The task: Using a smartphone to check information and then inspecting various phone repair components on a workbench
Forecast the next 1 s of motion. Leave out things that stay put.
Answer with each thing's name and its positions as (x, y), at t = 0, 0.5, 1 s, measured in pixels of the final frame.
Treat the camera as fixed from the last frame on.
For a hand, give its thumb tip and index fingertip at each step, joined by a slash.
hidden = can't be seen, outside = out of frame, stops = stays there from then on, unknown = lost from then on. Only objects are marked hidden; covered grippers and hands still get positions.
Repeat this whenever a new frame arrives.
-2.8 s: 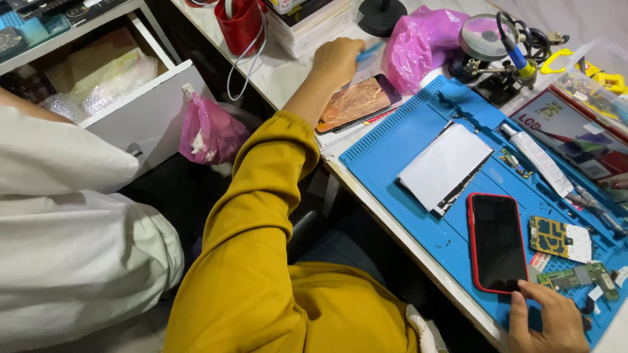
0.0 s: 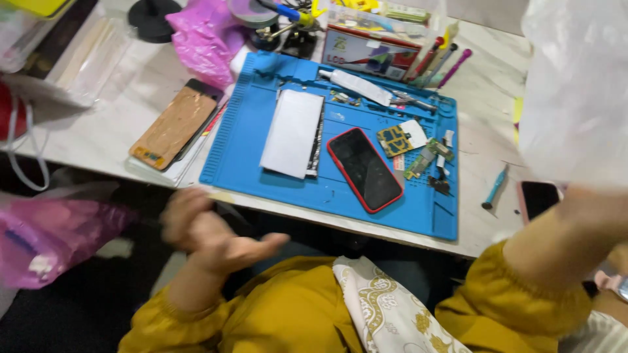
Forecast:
white plastic bag: (579, 98) (409, 260) (350, 277)
left hand: (275, 243)/(206, 227) (373, 304)/(394, 305) (334, 319)/(354, 285)

